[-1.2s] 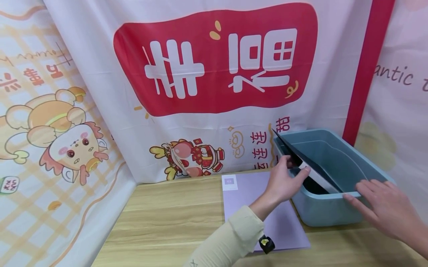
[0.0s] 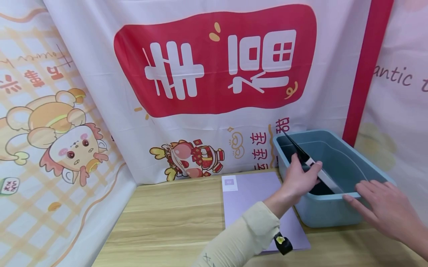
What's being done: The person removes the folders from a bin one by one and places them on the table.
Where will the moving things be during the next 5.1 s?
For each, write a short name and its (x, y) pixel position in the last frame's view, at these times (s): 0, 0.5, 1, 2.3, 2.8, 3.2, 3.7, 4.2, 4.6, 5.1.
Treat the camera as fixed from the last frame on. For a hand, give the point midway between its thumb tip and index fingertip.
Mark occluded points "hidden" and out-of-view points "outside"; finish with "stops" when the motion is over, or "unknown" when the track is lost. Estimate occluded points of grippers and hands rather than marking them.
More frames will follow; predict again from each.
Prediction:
black folder with white spine: (314, 169) (316, 170) (315, 168) (306, 157) (303, 151) (300, 149) (292, 148) (282, 147) (273, 146) (263, 147)
left hand: (305, 155) (306, 155) (301, 153) (281, 150) (276, 149) (269, 148) (255, 146) (240, 143) (229, 144) (217, 143)

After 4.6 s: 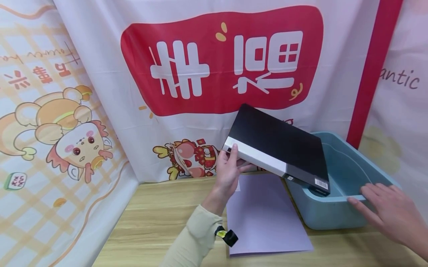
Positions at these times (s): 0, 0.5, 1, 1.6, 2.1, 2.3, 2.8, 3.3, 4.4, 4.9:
black folder with white spine: (278, 147) (268, 147) (261, 150) (253, 155) (245, 159) (243, 161) (229, 170) (214, 183) (194, 197) (189, 216)
left hand: (233, 143) (222, 143) (211, 142) (201, 145) (193, 147) (190, 148) (178, 153) (166, 165) (150, 179) (149, 189)

